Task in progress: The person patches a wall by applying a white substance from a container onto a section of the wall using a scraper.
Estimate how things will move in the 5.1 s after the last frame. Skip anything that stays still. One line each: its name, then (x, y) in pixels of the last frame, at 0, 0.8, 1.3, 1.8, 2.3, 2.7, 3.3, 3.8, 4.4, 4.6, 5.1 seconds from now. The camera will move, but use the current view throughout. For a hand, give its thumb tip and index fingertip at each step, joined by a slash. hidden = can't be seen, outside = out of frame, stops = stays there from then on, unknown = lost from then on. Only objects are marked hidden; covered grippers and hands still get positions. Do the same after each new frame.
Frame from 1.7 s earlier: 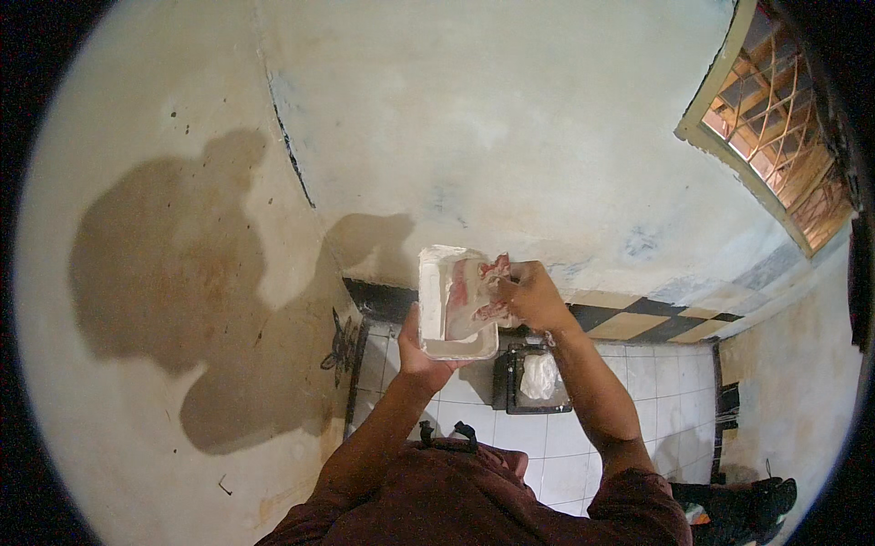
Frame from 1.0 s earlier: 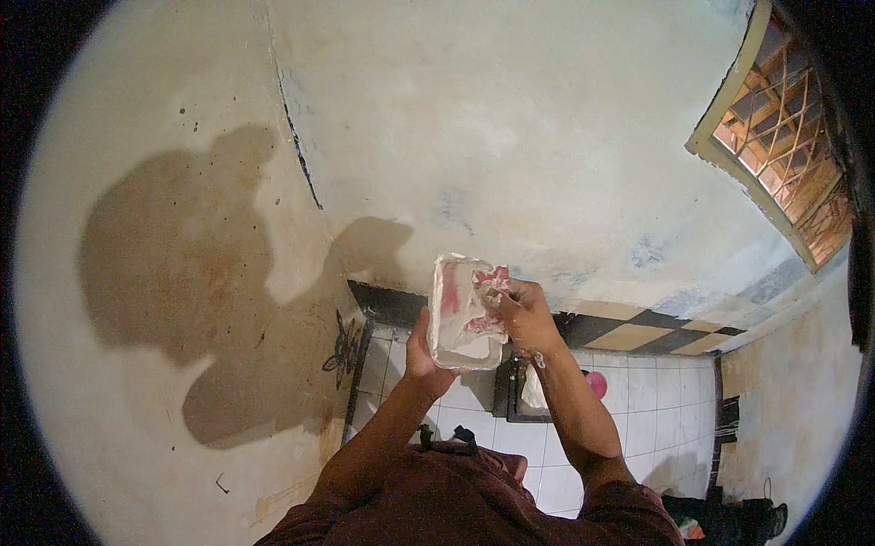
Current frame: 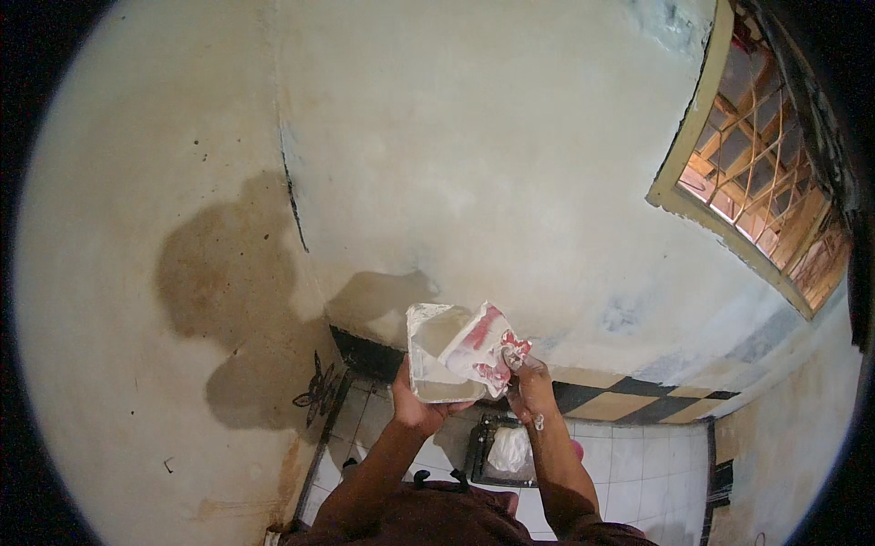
white rectangular plastic container: (440, 355) (396, 316) (336, 313) (325, 321) (320, 321) (330, 325) (340, 331) (327, 343) (315, 342) stops
red putty-covered scraper: (484, 349) (471, 296) (476, 220) (465, 239) (385, 181) (529, 214) (540, 266) (469, 186) (424, 200) (419, 235) (325, 176)
left hand: (409, 355)/(447, 345) (361, 313)/(401, 308) (302, 313)/(341, 309) (295, 319)/(329, 312) (290, 321)/(323, 317) (298, 322)/(330, 319) (309, 326)/(337, 321) (296, 340)/(323, 334) (287, 343)/(314, 334) (286, 338)/(311, 330) (284, 338)/(308, 328)
right hand: (508, 352)/(500, 351) (469, 316)/(476, 304) (455, 239)/(457, 238) (450, 263)/(456, 245) (367, 202)/(377, 199) (513, 239)/(512, 231) (528, 285)/(531, 269) (450, 193)/(459, 188) (404, 224)/(408, 204) (409, 260)/(409, 238) (327, 195)/(329, 184)

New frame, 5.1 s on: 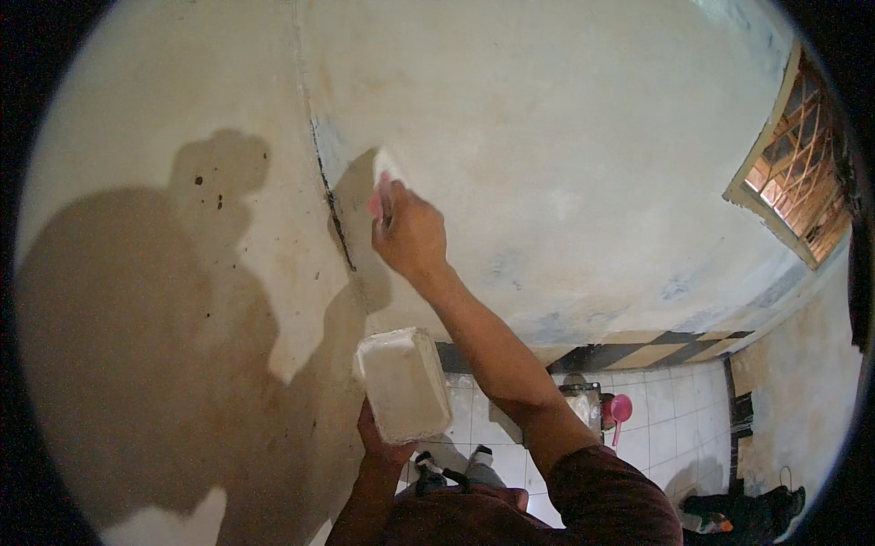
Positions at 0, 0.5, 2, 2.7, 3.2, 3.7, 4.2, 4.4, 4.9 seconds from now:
white rectangular plastic container: (403, 385) (401, 387) (397, 391) (412, 381) (453, 362) (467, 363) (469, 372) (467, 372) (480, 356)
red putty-covered scraper: (386, 186) (469, 249) (498, 172) (480, 301) (492, 364) (472, 359) (474, 358) (488, 357) (530, 351)
left hand: (371, 392)/(395, 372) (366, 393)/(390, 373) (364, 400)/(388, 378) (378, 391)/(403, 366) (407, 364)/(451, 345) (429, 362)/(470, 348) (433, 363)/(470, 356) (427, 364)/(473, 353) (435, 348)/(484, 346)
right hand: (393, 212)/(394, 196) (460, 275)/(460, 253) (475, 188)/(483, 186) (509, 293)/(499, 277) (512, 351)/(505, 348) (487, 347)/(483, 346) (492, 346)/(481, 345) (517, 345)/(505, 342) (550, 358)/(546, 342)

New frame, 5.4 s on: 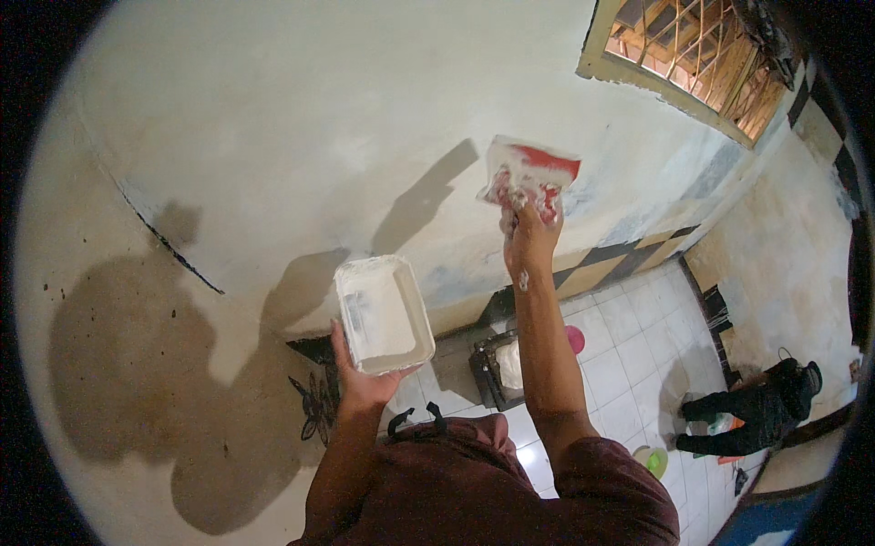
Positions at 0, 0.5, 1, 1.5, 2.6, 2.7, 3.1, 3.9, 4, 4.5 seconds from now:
white rectangular plastic container: (384, 314) (372, 320) (377, 324) (375, 322) (382, 320) (376, 323) (376, 326) (351, 320) (354, 323) (338, 335)
red putty-covered scraper: (529, 175) (538, 148) (610, 106) (443, 141) (378, 115) (356, 126) (474, 153) (355, 138) (456, 118) (344, 122)
left hand: (333, 326)/(377, 303) (324, 337)/(358, 305) (323, 337)/(362, 311) (326, 342)/(362, 307) (332, 347)/(369, 314) (328, 350)/(364, 316) (328, 348)/(362, 319) (303, 335)/(339, 310) (303, 338)/(338, 312) (292, 355)/(329, 329)
right hand: (521, 191)/(529, 186) (525, 165)/(529, 146) (603, 114)/(608, 117) (440, 166)/(450, 153) (381, 132)/(386, 121) (357, 145)/(360, 136) (469, 174)/(462, 153) (371, 162)/(377, 144) (466, 134)/(473, 131) (351, 150)/(352, 127)

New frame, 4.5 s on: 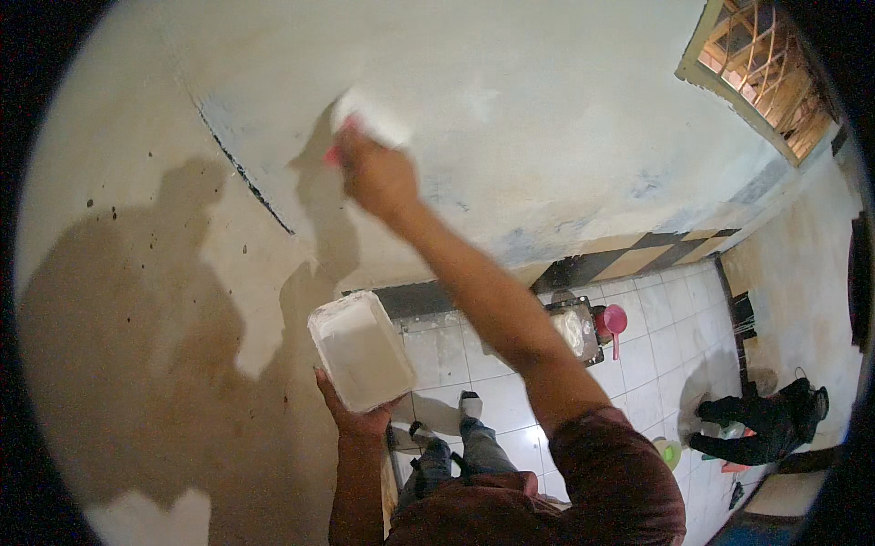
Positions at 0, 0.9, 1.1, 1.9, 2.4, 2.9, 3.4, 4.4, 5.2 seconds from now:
white rectangular plastic container: (361, 351) (363, 364) (370, 356) (399, 339) (413, 340) (468, 306) (483, 303) (491, 307) (473, 303)
red putty-covered scraper: (364, 124) (417, 170) (471, 187) (570, 180) (355, 213) (502, 306) (520, 280) (492, 293) (502, 271)
left hand: (314, 372)/(352, 342) (318, 385)/(351, 351) (325, 380)/(357, 347) (352, 360)/(385, 327) (368, 360)/(400, 330) (430, 315)/(471, 287) (459, 307)/(492, 287) (468, 319)/(483, 293) (434, 315)/(467, 286)
right hand: (373, 156)/(373, 129) (404, 210)/(399, 186) (463, 211)/(455, 190) (548, 194)/(551, 190) (373, 240)/(368, 219) (521, 293)/(510, 280) (541, 269)/(536, 269) (507, 275)/(495, 278) (535, 262)/(527, 263)

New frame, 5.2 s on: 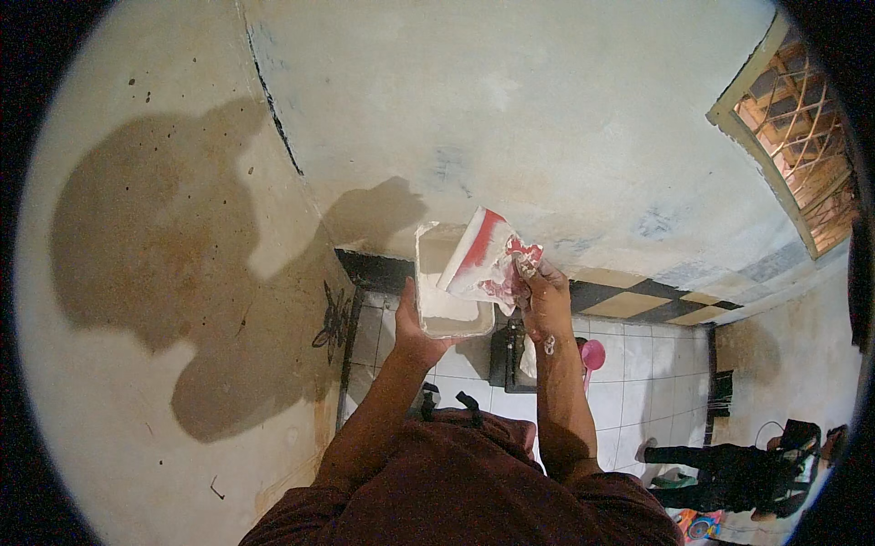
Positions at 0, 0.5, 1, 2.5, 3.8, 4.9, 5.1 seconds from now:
white rectangular plastic container: (450, 283) (439, 276) (391, 306) (382, 353) (375, 357) (384, 367) (391, 365)
red putty-covered scraper: (488, 259) (482, 265) (477, 238) (480, 222) (506, 144) (465, 193) (527, 143)
left hand: (407, 281)/(450, 266) (395, 277)/(439, 255) (351, 307)/(378, 289) (346, 360)/(370, 344) (342, 365)/(365, 346) (354, 371)/(374, 356) (356, 364)/(378, 348)
right hand: (523, 259)/(516, 258) (509, 279)/(503, 268) (489, 254)/(487, 247) (462, 242)/(465, 226) (541, 154)/(538, 156) (495, 188)/(490, 186) (547, 138)/(545, 143)

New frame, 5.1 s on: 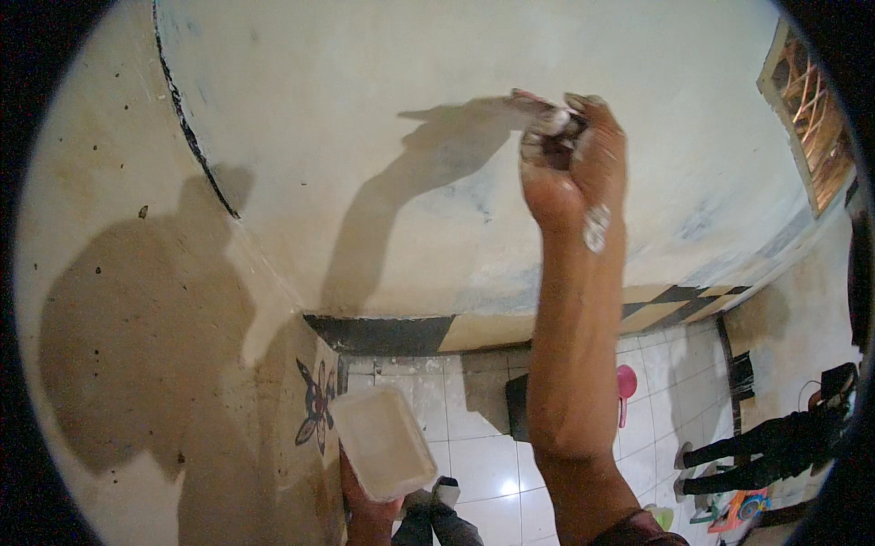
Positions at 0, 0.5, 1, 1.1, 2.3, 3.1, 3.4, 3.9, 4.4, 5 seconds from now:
white rectangular plastic container: (383, 442) (390, 448) (386, 448) (389, 448) (389, 465) (385, 464) (398, 458) (393, 457) (394, 461) (405, 455)
red putty-covered scraper: (541, 109) (524, 149) outside outside (385, 236) (496, 224) (322, 176) (608, 201) (449, 123) (406, 30)
left hand: (337, 447)/(363, 422) (351, 462)/(371, 439) (345, 457)/(369, 434) (348, 457)/(372, 435) (354, 478)/(374, 457) (347, 476)/(367, 450) (362, 479)/(380, 452) (356, 468)/(375, 441) (357, 478)/(375, 450) (361, 466)/(381, 439)
right hand: (571, 99)/(568, 105) (511, 185)/(511, 153) (602, 33)/(603, 8) (604, 3)/outside (391, 280)/(376, 260) (502, 261)/(483, 246) (353, 231)/(337, 216) (613, 244)/(605, 227) (462, 167)/(425, 149) (413, 91)/(374, 78)

